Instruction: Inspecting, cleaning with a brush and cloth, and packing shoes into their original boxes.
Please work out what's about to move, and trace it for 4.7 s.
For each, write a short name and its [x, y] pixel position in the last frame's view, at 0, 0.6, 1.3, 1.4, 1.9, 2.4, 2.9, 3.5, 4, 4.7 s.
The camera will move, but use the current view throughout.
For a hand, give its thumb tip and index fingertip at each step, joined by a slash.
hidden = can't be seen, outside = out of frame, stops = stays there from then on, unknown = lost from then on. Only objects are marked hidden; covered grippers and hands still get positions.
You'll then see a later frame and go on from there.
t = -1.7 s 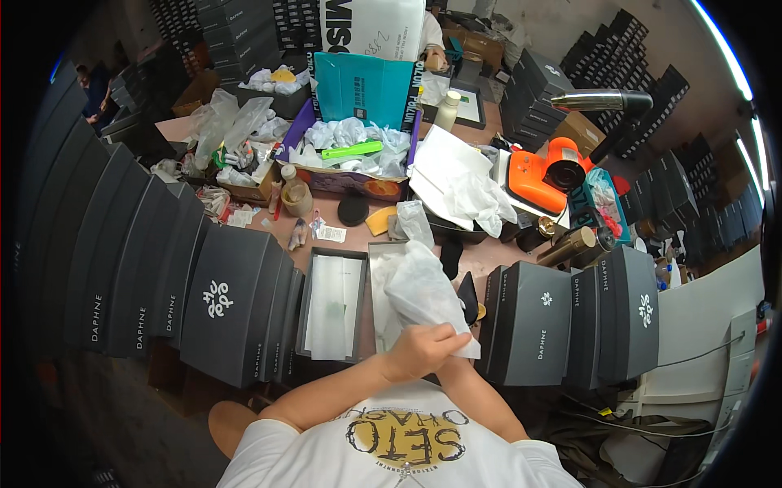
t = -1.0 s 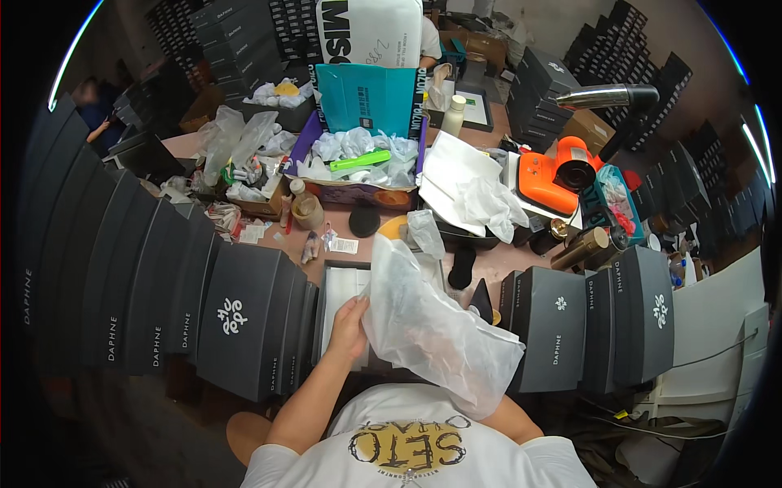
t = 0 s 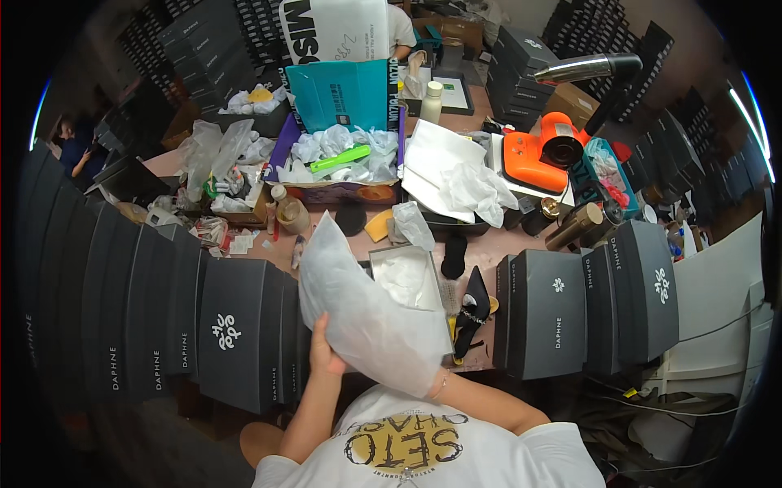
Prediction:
black high-heeled shoe: [348, 305] [481, 345] [402, 321] stops
white translucent shoe bag: [367, 315] [475, 347] [400, 321] [400, 321] [402, 312] stops
white translucent shoe bag: [403, 276] [404, 313] [344, 282] [349, 287] [386, 309] [381, 322] [347, 330] [358, 318] [324, 398] [340, 391]
white cardboard insert: hidden hidden [355, 296] [363, 304] [418, 266] [410, 293] [353, 213] [322, 216] stops
left hand: [330, 312]/[341, 302] [426, 303]/[410, 282] [331, 283]/[326, 272] [341, 294]/[336, 282] [372, 307]/[372, 300] [362, 317]/[366, 312] [325, 328]/[339, 318] [320, 332]/[321, 323] [297, 412]/[297, 403] [306, 402]/[305, 381]
right hand: [389, 331]/[368, 327] [498, 365]/[478, 347] [402, 338]/[413, 310] [404, 333]/[417, 298] [418, 266]/[419, 260] [408, 285]/[406, 284] [357, 208]/[358, 205] [393, 328]/[386, 320] [361, 354]/[357, 331] [426, 356]/[431, 338]

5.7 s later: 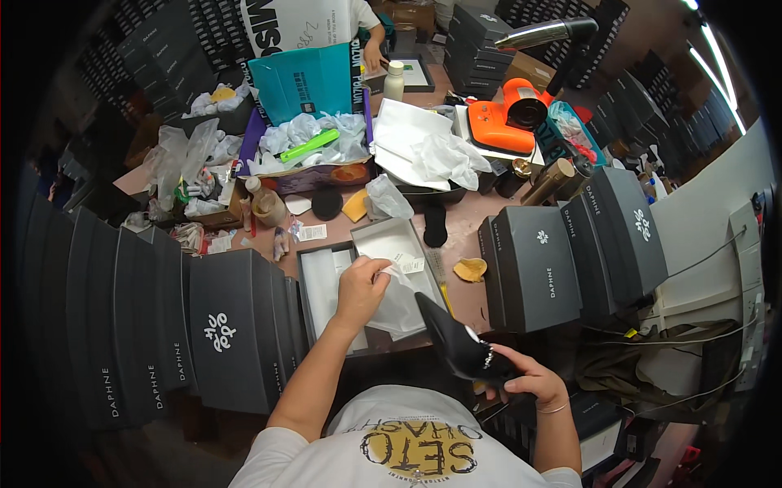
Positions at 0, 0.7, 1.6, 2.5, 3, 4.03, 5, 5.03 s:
black high-heeled shoe: [464, 348] [483, 395] [476, 324] [487, 293] [485, 292] [413, 270] hidden hidden
white translucent shoe bag: [393, 299] [456, 345] [482, 330] [482, 296] [483, 297] [411, 267] [403, 272] [403, 272]
gray DAPHNE shoebox lid: [328, 293] [328, 293] [328, 293] [328, 293] [328, 293] [328, 293] [354, 282] [372, 283]
white divider sheet: [321, 290] [321, 290] [321, 290] [321, 290] [321, 290] [380, 264] hidden hidden
left hand: [382, 277]/[386, 267] [456, 366]/[457, 358] [459, 407]/[428, 359] [424, 271]/[420, 249] [396, 284]/[403, 254] [418, 286]/[424, 274] [332, 348]/[340, 332] [341, 344]/[348, 329]
right hand: [506, 387]/[485, 345] [503, 386]/[480, 388] [463, 372]/[449, 353] [490, 290]/[480, 277] [496, 285]/[483, 277] [413, 264]/[412, 245] [403, 304]/[408, 277] [410, 300]/[414, 277]

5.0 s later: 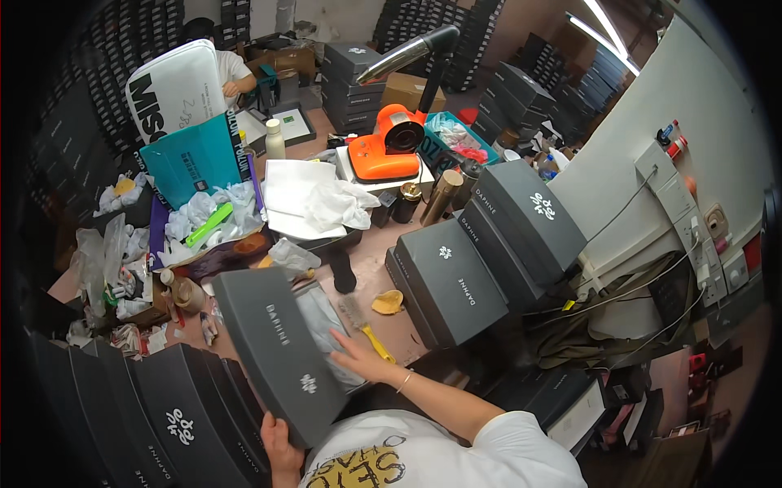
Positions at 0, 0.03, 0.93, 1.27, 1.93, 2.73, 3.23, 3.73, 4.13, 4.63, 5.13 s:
gray shoebox base: [325, 335] [325, 335] [311, 355] [527, 219] [547, 204] stops
gray DAPHNE shoebox lid: [281, 350] [300, 345] [318, 346] [545, 204] [565, 188] stops
gray shoebox base: [226, 421] [226, 421] hidden hidden [213, 405] [326, 390] [317, 356] [293, 345] stops
gray shoebox lid with large white logo: [181, 423] [181, 423] [181, 423] [181, 423] [181, 412] [299, 351] [307, 344] [214, 314] [189, 390] [192, 399] [192, 399]
white foam wrapping sheet: hidden hidden hidden hidden hidden hidden hidden [311, 345] [321, 339] [319, 294] [324, 310]
left hand: [282, 416]/[285, 399] [290, 410]/[291, 394] [287, 374]/[300, 363] [453, 343]/[455, 313] [180, 443]/[162, 438] [262, 368]/[286, 360] [297, 373]/[301, 370] [243, 384]/[232, 386] [237, 399]/[220, 385] [344, 399]/[341, 376] [344, 395]/[341, 375]
right hand: [333, 356]/[331, 330] [338, 351]/[336, 327] [356, 374]/[355, 327] [596, 213]/[580, 198] [248, 454]/[230, 409] [348, 332]/[328, 350] [351, 337]/[347, 344] [351, 334]/[349, 328] [355, 348]/[354, 340] [304, 333]/[299, 316] [307, 321]/[302, 316]

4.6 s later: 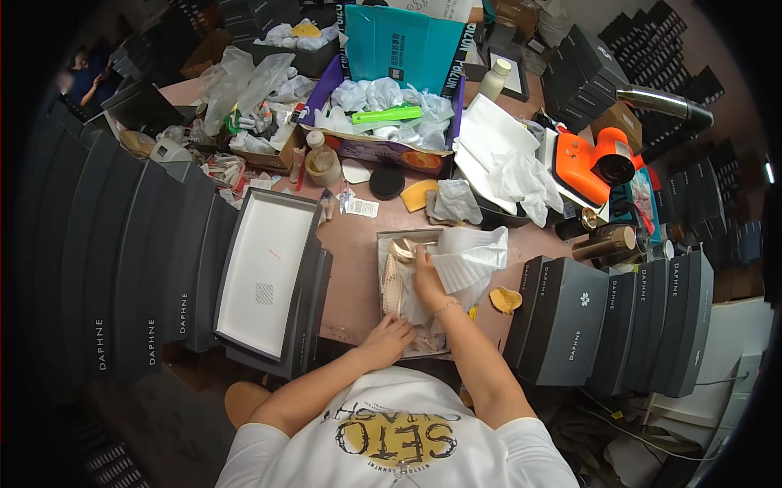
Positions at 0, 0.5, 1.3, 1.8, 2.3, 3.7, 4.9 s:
gray shoebox base: [412, 293] [412, 293] [412, 293] [408, 292] [420, 299] [421, 280] [421, 280]
white foam wrapping sheet: [469, 260] [489, 280] stops
beige woven slingback shoe: [412, 260] [410, 262] [412, 354] [327, 311] [304, 333] [379, 336] [360, 291]
left hand: [402, 351]/[416, 331] [405, 349]/[418, 331] [386, 301]/[416, 326] [307, 289]/[347, 290] [294, 297]/[331, 301] [371, 317]/[410, 336] [378, 301]/[376, 291]
right hand: [410, 270]/[415, 252] [421, 262]/[418, 254] [389, 357]/[386, 348] [428, 353]/[431, 349] [435, 321]/[440, 310] [383, 318]/[384, 300] [406, 325]/[411, 321]

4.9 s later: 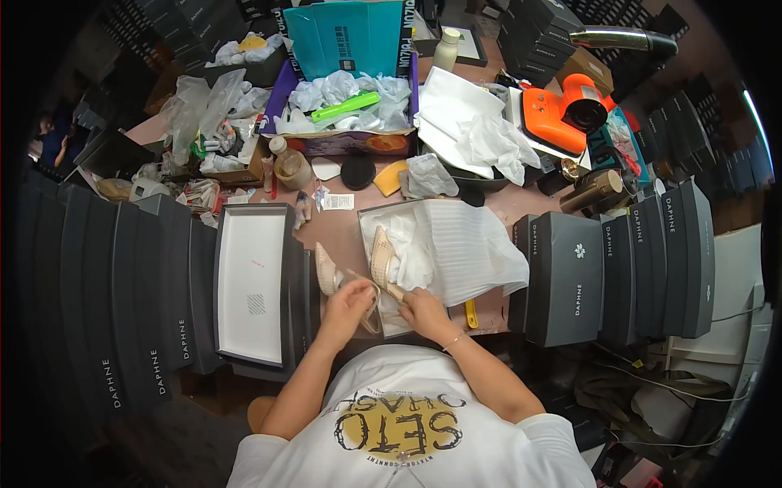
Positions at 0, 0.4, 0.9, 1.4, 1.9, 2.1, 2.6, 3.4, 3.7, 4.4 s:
beige woven slingback shoe: [340, 283] [350, 296] stops
beige woven slingback shoe: [386, 268] [376, 280] [369, 304] [331, 293] [291, 309] [320, 310] [312, 311] [398, 309] [396, 306] [383, 291]
white paper stuffing wad: [395, 267] [381, 274] [368, 285] [416, 241] [414, 232] [384, 244] hidden hidden hidden hidden
white crumpled shoe wrapping: [412, 250] [412, 250] [412, 250] [412, 250] [397, 269] [403, 283] [401, 273] [397, 232] stops
left hand: [368, 290]/[366, 281] [370, 286]/[385, 284] [370, 307]/[385, 298] [318, 287]/[345, 294] [280, 309]/[309, 309] [309, 311]/[331, 311] [297, 311]/[326, 308] [389, 303]/[385, 292] [385, 299]/[385, 289] [371, 290]/[373, 281]
right hand: [403, 310]/[408, 305] [394, 295]/[395, 281] [378, 291]/[377, 279] [420, 260]/[424, 253] [413, 313]/[417, 310] [389, 242]/[387, 244] [405, 238]/[406, 235] [399, 314]/[395, 299] [399, 300]/[397, 286] [405, 305]/[411, 296]

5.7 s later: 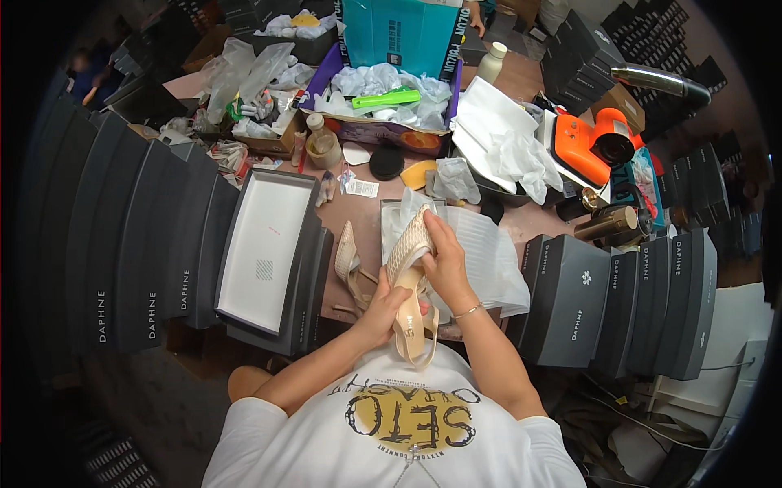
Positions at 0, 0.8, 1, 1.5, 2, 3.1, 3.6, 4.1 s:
gray shoebox base: [403, 250] [403, 250] [403, 250] [403, 250] [394, 264] [390, 247] stops
beige woven slingback shoe: [351, 266] [347, 273] [335, 279] [357, 275] [339, 307] [374, 286] [360, 288] [357, 264]
beige woven slingback shoe: [409, 281] [433, 260] [442, 259] [434, 264] [383, 266] [383, 266] [383, 266] hidden
small yellow cleaning cloth: hidden hidden hidden hidden [505, 279] [494, 281] [503, 275] [415, 238]
left hand: [407, 294]/[402, 272] [351, 281]/[349, 275] [358, 284]/[368, 282] [372, 283]/[401, 308] [345, 304]/[363, 296] [354, 302]/[372, 272] [340, 283]/[362, 270] [344, 251]/[385, 250]
right hand: [420, 259]/[425, 218] [462, 315]/[432, 286] [473, 310]/[441, 289] [456, 318]/[438, 293] [427, 300]/[439, 267] [499, 275]/[502, 271] [499, 282]/[500, 278] [430, 244]/[420, 236]

